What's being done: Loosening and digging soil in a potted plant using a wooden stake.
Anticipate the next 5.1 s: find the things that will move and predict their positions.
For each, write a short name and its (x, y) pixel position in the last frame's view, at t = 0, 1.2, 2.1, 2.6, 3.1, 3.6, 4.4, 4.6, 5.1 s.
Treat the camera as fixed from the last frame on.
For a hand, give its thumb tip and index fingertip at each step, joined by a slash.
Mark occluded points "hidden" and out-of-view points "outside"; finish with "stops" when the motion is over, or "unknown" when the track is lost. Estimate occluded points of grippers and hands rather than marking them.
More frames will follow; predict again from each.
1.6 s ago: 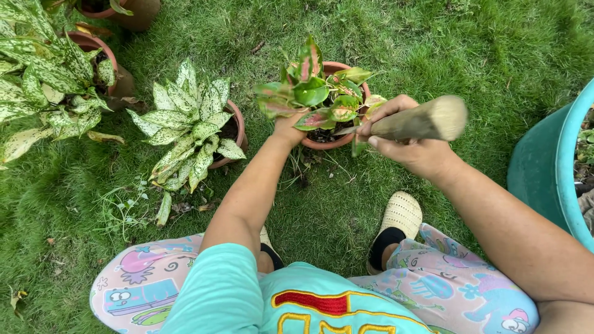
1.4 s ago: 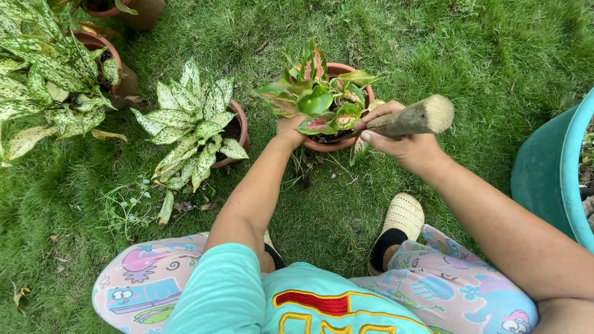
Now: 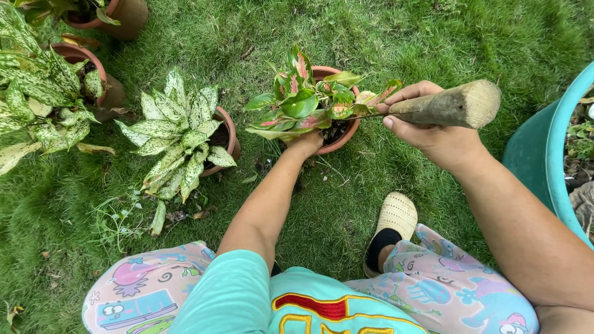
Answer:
wooden-handled digging blade: (422, 109) (417, 93) (397, 112) (397, 114) (386, 108) (391, 105) (406, 102) (402, 106) (410, 101)
potted plant with pink and green leaves: (314, 106) (314, 106) (314, 106) (319, 91) (325, 104) (323, 95) stops
left hand: (331, 116)/(331, 105) (348, 128)/(347, 122) (316, 158)/(311, 155) (319, 129)/(312, 128) (292, 119)/(299, 111) (330, 142)/(327, 136) (322, 133)/(317, 129) (315, 119)/(317, 120) (328, 132)/(324, 136)
right hand: (385, 122)/(389, 106) (379, 110)/(385, 97) (371, 123)/(375, 107) (369, 125)/(374, 108) (360, 132)/(361, 116) (366, 132)/(370, 105) (380, 123)/(392, 90) (376, 127)/(388, 96) (382, 123)/(396, 91)

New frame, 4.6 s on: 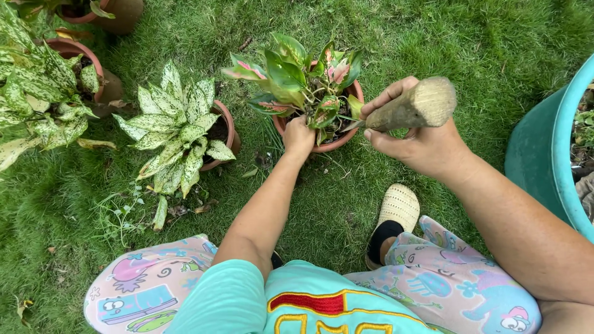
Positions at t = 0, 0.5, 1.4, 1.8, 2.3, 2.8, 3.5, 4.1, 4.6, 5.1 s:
wooden-handled digging blade: (395, 112) (404, 106) (409, 108) (408, 108) (413, 105) (407, 108) (411, 104) (405, 108) (410, 106) (416, 106)
left hand: (313, 122)/(315, 122) (326, 133)/(323, 137) (334, 129)/(325, 125) (345, 125)/(335, 118) (347, 123)/(339, 115) (324, 149)/(319, 132) (320, 132)/(329, 121) (326, 126)/(325, 120) (336, 113)/(342, 108) (345, 134)/(354, 123)
right hand: (369, 134)/(380, 102) (376, 129)/(389, 96) (382, 129)/(396, 97) (383, 130)/(397, 96) (385, 127)/(399, 95) (382, 130)/(396, 96) (384, 129)/(398, 96) (382, 133)/(392, 98) (383, 128)/(397, 94) (388, 128)/(403, 94)

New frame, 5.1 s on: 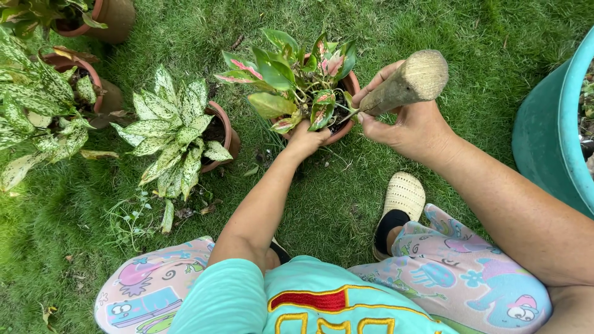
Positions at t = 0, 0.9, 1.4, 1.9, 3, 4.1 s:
wooden-handled digging blade: (390, 93) (401, 83) (398, 95) (383, 103) (351, 127) (372, 132)
left hand: (334, 126)/(342, 115) (319, 131)/(316, 122) (333, 100)/(338, 99) (318, 111)/(324, 104) (306, 108)/(309, 102) (314, 102)/(312, 88)
right hand: (365, 118)/(374, 83) (371, 106)/(389, 69) (369, 111)/(385, 81) (360, 123)/(373, 92) (321, 137)/(338, 118) (348, 133)/(368, 119)

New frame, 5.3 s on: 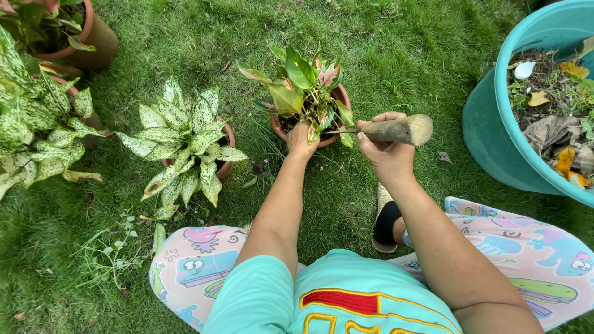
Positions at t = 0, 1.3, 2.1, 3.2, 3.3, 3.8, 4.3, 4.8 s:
wooden-handled digging blade: (384, 131) (394, 123) (394, 122) (388, 130) (392, 129) stops
left hand: (317, 137)/(311, 125) (306, 122)/(306, 118) (326, 128)/(328, 113) (324, 107)/(328, 111) (324, 110)/(329, 112) (315, 130)/(306, 112) (310, 129)/(308, 119) (288, 129)/(285, 128)
right hand: (362, 137)/(379, 120) (373, 131)/(388, 115) (373, 128)/(391, 111) (367, 136)/(385, 118) (369, 135)/(386, 117) stops

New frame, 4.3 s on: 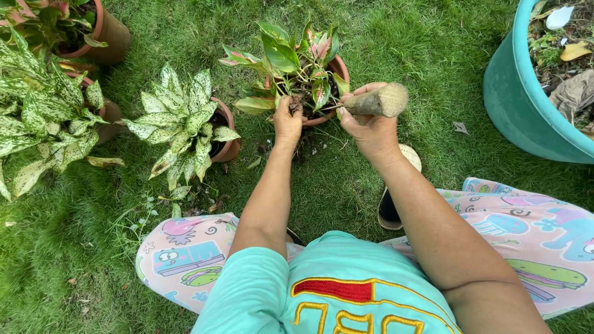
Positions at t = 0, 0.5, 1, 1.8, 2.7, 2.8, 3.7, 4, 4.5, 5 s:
left hand: (300, 111)/(297, 100) (277, 113)/(273, 112) (264, 144)/(257, 134) (307, 106)/(305, 102) (297, 111)/(293, 97) (297, 110)/(295, 97) (296, 108)/(299, 99) (307, 103)/(304, 101) (318, 98)/(318, 102) (294, 109)/(291, 106)

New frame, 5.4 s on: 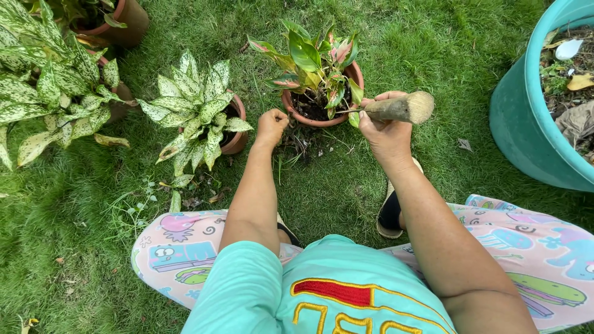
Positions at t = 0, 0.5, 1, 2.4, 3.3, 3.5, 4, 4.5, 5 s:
wooden-handled digging blade: (386, 109) (397, 109) (420, 57) (418, 45) (420, 49) (420, 46) (421, 49) stops
potted plant with pink and green leaves: (319, 81) (312, 82) (309, 79) (318, 66) stops
left hand: (289, 121)/(287, 121) (311, 119)/(279, 113) (284, 111)/(273, 91) (325, 106)/(323, 105) (331, 98)/(327, 96) (330, 101)/(331, 97) (351, 103)/(344, 99) (322, 99)/(324, 89) (325, 90)/(326, 88)
right hand: (362, 116)/(380, 98) (364, 112)/(375, 104) (385, 73)/(397, 55) (394, 68)/(396, 53) stops

